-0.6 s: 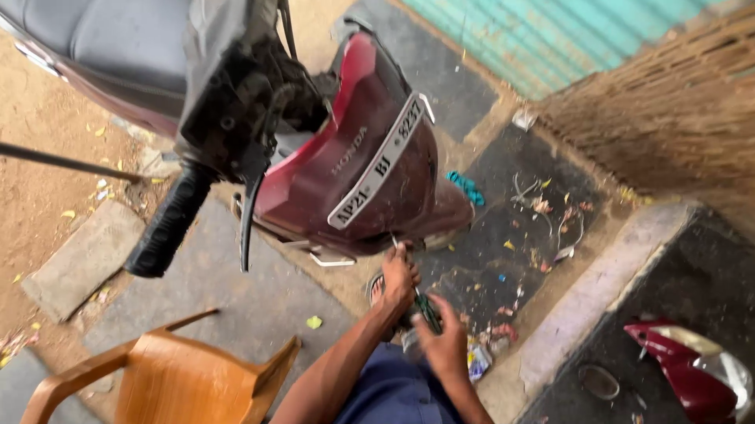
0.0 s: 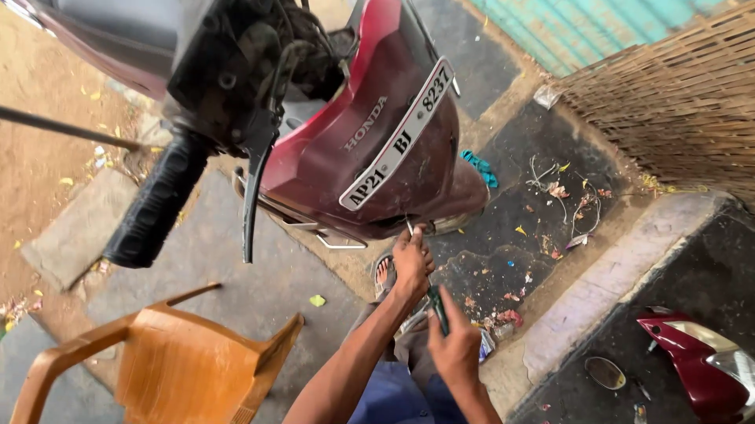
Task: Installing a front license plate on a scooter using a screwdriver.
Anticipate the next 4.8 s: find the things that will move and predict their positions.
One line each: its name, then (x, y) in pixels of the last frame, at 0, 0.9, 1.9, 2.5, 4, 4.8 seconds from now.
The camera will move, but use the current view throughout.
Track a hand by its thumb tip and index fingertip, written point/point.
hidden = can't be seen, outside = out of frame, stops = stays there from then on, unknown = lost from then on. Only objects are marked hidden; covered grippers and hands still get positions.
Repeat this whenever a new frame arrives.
green-handled screwdriver: (429, 286) (436, 284) (437, 278) (440, 277) (434, 273) (435, 272)
left hand: (415, 231)/(423, 229) (408, 219)/(408, 178) (411, 218)/(413, 181) (410, 218)/(415, 182) (391, 219)/(410, 184) (395, 219)/(411, 186)
right hand: (432, 314)/(442, 287) (440, 303)/(442, 288) (459, 296)/(442, 291) (443, 298)/(446, 283) (454, 291)/(435, 287) (438, 295)/(445, 281)

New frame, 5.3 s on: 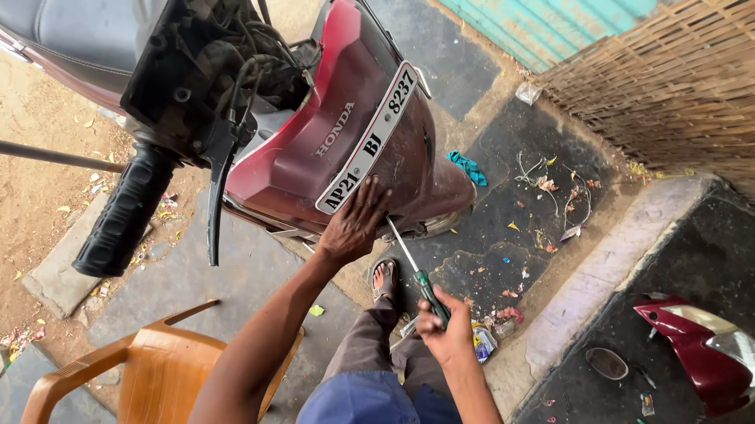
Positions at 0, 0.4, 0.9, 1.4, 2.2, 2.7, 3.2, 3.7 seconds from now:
green-handled screwdriver: (419, 271) (416, 274) (413, 275) (415, 272) (464, 215) (418, 207) (413, 185) (423, 164)
left hand: (377, 222)/(386, 189) (375, 223)/(386, 188) (375, 225)/(387, 190) (372, 225)/(387, 191) (342, 304)/(346, 281) (330, 345)/(321, 328) (332, 268)/(310, 256) (313, 71)/(298, 39)
right hand: (437, 289)/(427, 286) (422, 294)/(422, 283) (424, 293)/(421, 280) (422, 291)/(424, 275) (455, 215)/(450, 201) (413, 199)/(406, 198) (407, 184)/(399, 180) (422, 171)/(411, 168)

